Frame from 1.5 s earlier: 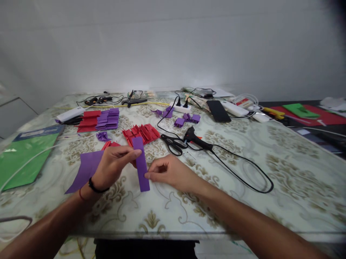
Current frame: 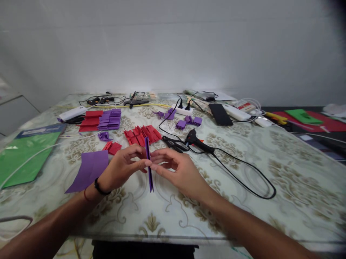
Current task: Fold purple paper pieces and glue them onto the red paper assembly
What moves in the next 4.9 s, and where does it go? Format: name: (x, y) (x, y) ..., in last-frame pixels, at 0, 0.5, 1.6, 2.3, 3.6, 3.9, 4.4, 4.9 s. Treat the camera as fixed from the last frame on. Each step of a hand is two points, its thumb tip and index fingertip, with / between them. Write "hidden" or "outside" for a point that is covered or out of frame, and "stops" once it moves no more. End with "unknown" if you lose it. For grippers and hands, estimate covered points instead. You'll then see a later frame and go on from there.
folded purple paper piece: (149, 165) (153, 164) (154, 183) (150, 176) (148, 177) (147, 172) (145, 164) (149, 168)
left hand: (155, 167)/(148, 160) (151, 158)/(150, 164) (146, 161)/(152, 162) (152, 165)/(152, 168) (152, 167)/(151, 168) (150, 161)/(150, 160) (147, 157)/(144, 156) (150, 165)/(150, 165)
right hand: (148, 167)/(149, 157) (155, 157)/(156, 161) (160, 161)/(155, 161) (154, 161)/(151, 155) (148, 163)/(157, 168) (153, 158)/(154, 161) (147, 177)/(143, 178) (150, 170)/(155, 168)

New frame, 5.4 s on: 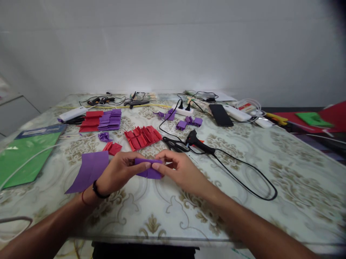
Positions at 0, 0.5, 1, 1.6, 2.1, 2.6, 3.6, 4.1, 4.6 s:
folded purple paper piece: (150, 169) (151, 175) (148, 164) (150, 166) (147, 178) (150, 166) (149, 152) (152, 154) (151, 154)
left hand: (151, 165)/(151, 167) (153, 164)/(151, 182) unknown
right hand: (150, 166)/(153, 166) (151, 163)/(161, 175) (149, 167)/(160, 175) (155, 163)/(159, 169) (151, 168)/(155, 174) (155, 160)/(157, 163) (157, 165)/(151, 160) (159, 165)/(157, 163) (158, 162)/(160, 164)

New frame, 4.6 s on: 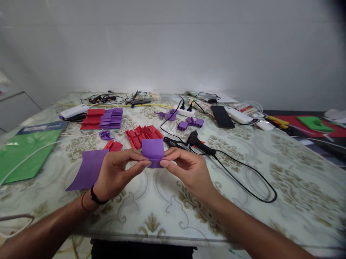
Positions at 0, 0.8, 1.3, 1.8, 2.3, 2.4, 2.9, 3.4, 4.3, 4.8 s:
folded purple paper piece: (153, 153) (152, 154) (151, 155) (148, 155) (146, 154) (146, 154) (146, 154) (148, 156) (152, 162) (151, 173)
left hand: (150, 163)/(148, 164) (150, 159)/(137, 159) (153, 160)/(141, 146) (153, 161)/(146, 165) (152, 160)/(148, 164) (151, 160)/(146, 166) (151, 162)/(148, 165) (152, 162)/(146, 168) (153, 163)/(136, 173) (151, 161)/(151, 162)
right hand: (160, 162)/(162, 163) (157, 158)/(164, 160) (154, 160)/(163, 155) (154, 162)/(156, 164) (154, 160)/(157, 162) (155, 160)/(157, 163) (158, 161)/(160, 166) (155, 162)/(159, 170) (158, 157)/(160, 148) (155, 161)/(156, 164)

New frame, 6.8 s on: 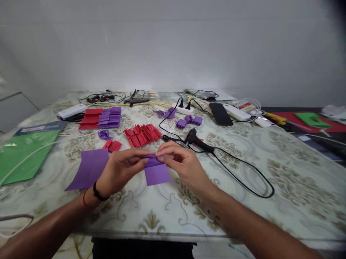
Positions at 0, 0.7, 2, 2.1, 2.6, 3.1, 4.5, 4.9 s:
folded purple paper piece: (156, 170) (153, 164) stops
left hand: (149, 160)/(153, 155) (145, 157)/(153, 152) (147, 158)/(149, 152) (148, 158)/(144, 145) (149, 159)/(143, 165) (152, 162)/(153, 165) (152, 163)/(145, 163) (152, 161)/(149, 153)
right hand: (158, 157)/(156, 156) (154, 156)/(158, 158) (156, 157)/(153, 156) (156, 158)/(152, 154) (155, 158)/(152, 150) (153, 161)/(153, 154) (154, 159)/(158, 162) (153, 160)/(157, 162)

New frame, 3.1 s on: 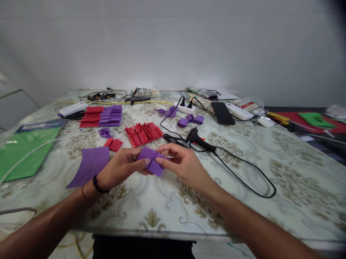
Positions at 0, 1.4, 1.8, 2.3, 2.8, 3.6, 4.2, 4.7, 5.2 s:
left hand: (154, 161)/(154, 163) (153, 161)/(146, 161) (153, 159)/(150, 151) (151, 160)/(153, 156) (152, 162)/(151, 154) (155, 167)/(153, 170) (156, 162)/(154, 159) (157, 166)/(152, 163) (155, 164)/(152, 166)
right hand: (155, 160)/(154, 153) (155, 158)/(159, 160) (154, 158)/(158, 161) (153, 160)/(157, 162) (153, 161)/(156, 164) (156, 157)/(156, 161) (155, 157)/(162, 165) (154, 159)/(156, 163) (154, 159)/(153, 165)

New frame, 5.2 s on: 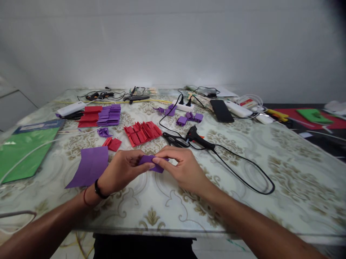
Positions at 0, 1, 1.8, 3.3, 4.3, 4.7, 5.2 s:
folded purple paper piece: (152, 163) (151, 175) (152, 161) (149, 165) (147, 160) stops
left hand: (154, 163)/(151, 165) (152, 169)/(150, 174) (152, 161)/(148, 168) (152, 161)/(144, 169) (152, 162)/(149, 163) (154, 162)/(151, 162) (154, 162)/(150, 160)
right hand: (153, 158)/(152, 164) (151, 167)/(155, 173) (151, 165)/(151, 165) (151, 162)/(161, 170) (151, 161)/(158, 168) (151, 159)/(157, 167) (153, 159)/(159, 169)

